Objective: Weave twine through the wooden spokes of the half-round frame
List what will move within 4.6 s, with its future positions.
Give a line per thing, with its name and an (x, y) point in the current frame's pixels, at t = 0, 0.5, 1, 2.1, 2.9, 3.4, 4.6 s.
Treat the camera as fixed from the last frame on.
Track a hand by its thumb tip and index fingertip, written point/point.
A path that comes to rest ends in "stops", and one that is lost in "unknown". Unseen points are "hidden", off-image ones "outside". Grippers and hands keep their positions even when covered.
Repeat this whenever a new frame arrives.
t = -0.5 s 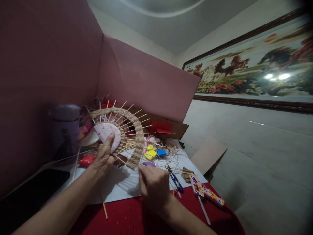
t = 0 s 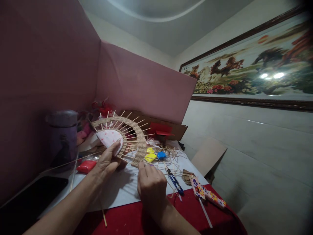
jute twine strand: (138, 166) (143, 165) (145, 164) hidden (149, 177) (149, 177) (148, 164)
floral-patterned glue gun: (205, 193) (205, 193) (205, 193) (205, 193) (195, 178) (186, 167) (191, 170)
right hand: (142, 170)/(140, 163) (146, 171)/(144, 163) (147, 166)/(143, 168) (148, 168)/(144, 163) (199, 182)/(194, 171) (189, 171)/(188, 162) (148, 160)/(146, 167)

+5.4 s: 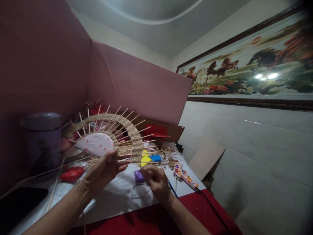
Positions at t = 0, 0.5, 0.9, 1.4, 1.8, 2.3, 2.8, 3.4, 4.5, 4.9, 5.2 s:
half-round woven frame with wooden spokes: (105, 134) (105, 135) (106, 136) (107, 136) (108, 138) (110, 139) (111, 140) (108, 137) (115, 140) (110, 138) (111, 139)
jute twine strand: (141, 170) (141, 172) (140, 172) (144, 173) (145, 178) (148, 184) (147, 181) (155, 175) (153, 179) (153, 178) (157, 175)
left hand: (121, 153)/(123, 151) (121, 153)/(123, 152) (121, 154)/(124, 153) (122, 154)/(127, 153) (123, 157)/(126, 157) (127, 158)/(129, 159) (127, 159)/(128, 161) (124, 157)/(127, 159) (128, 160)/(130, 161) (127, 157)/(132, 159) (128, 159)/(134, 161)
right hand: (143, 173)/(141, 174) (143, 178)/(139, 180) (139, 175)/(138, 182) (141, 171)/(145, 178) (144, 170)/(145, 173) (146, 166)/(150, 171) (151, 166)/(148, 168) (153, 164)/(151, 165) (145, 166)/(148, 173) (148, 167)/(152, 170) (152, 160)/(152, 164)

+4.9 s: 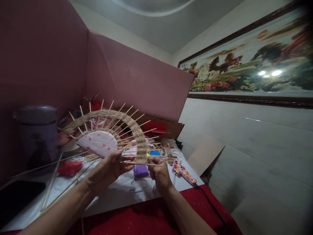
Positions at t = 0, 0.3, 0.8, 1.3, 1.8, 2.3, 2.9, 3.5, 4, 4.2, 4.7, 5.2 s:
jute twine strand: (152, 173) (156, 171) (156, 169) (157, 164) (153, 162) (156, 162) (135, 169) (139, 172) (142, 174) (142, 175) (149, 170) (152, 166)
left hand: (125, 153)/(130, 154) (126, 155)/(132, 156) (123, 154)/(129, 155) (122, 153)/(126, 154) (119, 151)/(121, 152) (120, 152)/(122, 153) (120, 151)/(123, 150) (122, 152)/(125, 152) (121, 151)/(123, 153) (121, 152)/(123, 153) (122, 153)/(127, 152) (119, 150)/(122, 151)
right hand: (146, 162)/(151, 166) (150, 156)/(150, 159) (152, 156)/(149, 159) (161, 155)/(158, 156) (156, 162)/(154, 165) (161, 167)/(159, 170) (137, 179)/(131, 180) (141, 186)/(136, 181) (147, 188)/(144, 190) (146, 190)/(143, 193) (152, 173)/(149, 172) (154, 159)/(154, 164)

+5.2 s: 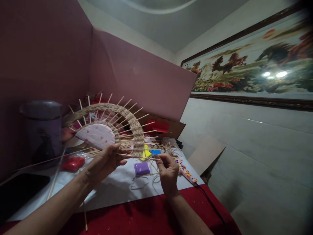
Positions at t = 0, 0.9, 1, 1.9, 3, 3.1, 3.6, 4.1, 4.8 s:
half-round woven frame with wooden spokes: (106, 126) (112, 130) (113, 130) (112, 132) (129, 131) (131, 135) (148, 181) (135, 197) (139, 201)
jute twine strand: (154, 163) (146, 172) (146, 172) (150, 163) hidden hidden hidden hidden hidden
left hand: (122, 147)/(125, 148) (129, 151)/(140, 150) (129, 151)/(140, 151) (129, 149)/(137, 148) (157, 150)/(159, 156) unknown
right hand: (156, 157)/(155, 161) (140, 165)/(144, 168) (141, 165)/(144, 168) (152, 162)/(150, 159) (155, 153)/(154, 153) (157, 151)/(154, 154) (156, 150)/(154, 153) (147, 158)/(145, 163) (137, 159)/(136, 155)

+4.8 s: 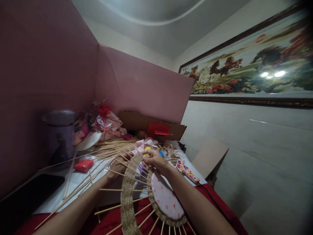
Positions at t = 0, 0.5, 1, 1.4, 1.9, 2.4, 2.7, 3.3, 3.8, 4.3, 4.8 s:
half-round woven frame with wooden spokes: (145, 198) (144, 202) (145, 205) (146, 203) (147, 204) (148, 203) (149, 204) (148, 203) (148, 204) stops
jute twine strand: hidden (145, 148) (146, 150) (147, 153) (142, 156) (136, 155) (133, 151) (122, 147) (138, 157) (134, 153) (138, 160)
left hand: (137, 163)/(138, 161) (138, 163)/(139, 162) (141, 162)/(140, 163) (139, 160)/(138, 163) (139, 160)/(137, 164) (132, 157)/(127, 160) (128, 148)/(122, 154) (110, 138)/(109, 142) (135, 155)/(138, 158) (134, 151)/(126, 158) (137, 159)/(132, 163)
right hand: (142, 159)/(140, 156) (140, 157)/(140, 156) (146, 158)/(145, 157) (148, 158)/(146, 157) (146, 162)/(144, 159) (148, 159)/(147, 157) (149, 158)/(149, 156) (149, 159)/(148, 156) (148, 161)/(146, 158) stops

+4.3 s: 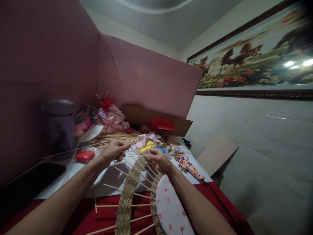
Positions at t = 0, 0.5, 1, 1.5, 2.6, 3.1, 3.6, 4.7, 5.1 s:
half-round woven frame with wooden spokes: (145, 201) (146, 201) (146, 201) (146, 200) (146, 199) (146, 198) stops
jute twine strand: (134, 146) (137, 153) (136, 157) (136, 150) (136, 143) (138, 135) (140, 145) (140, 148) (139, 149)
left hand: (133, 144)/(126, 150) (135, 152)/(130, 156) (135, 159)/(132, 160) (134, 150)/(128, 152) (132, 143)/(130, 146) (132, 135)/(130, 138) (136, 144)/(131, 146) (132, 151)/(139, 152) (127, 155)/(136, 153)

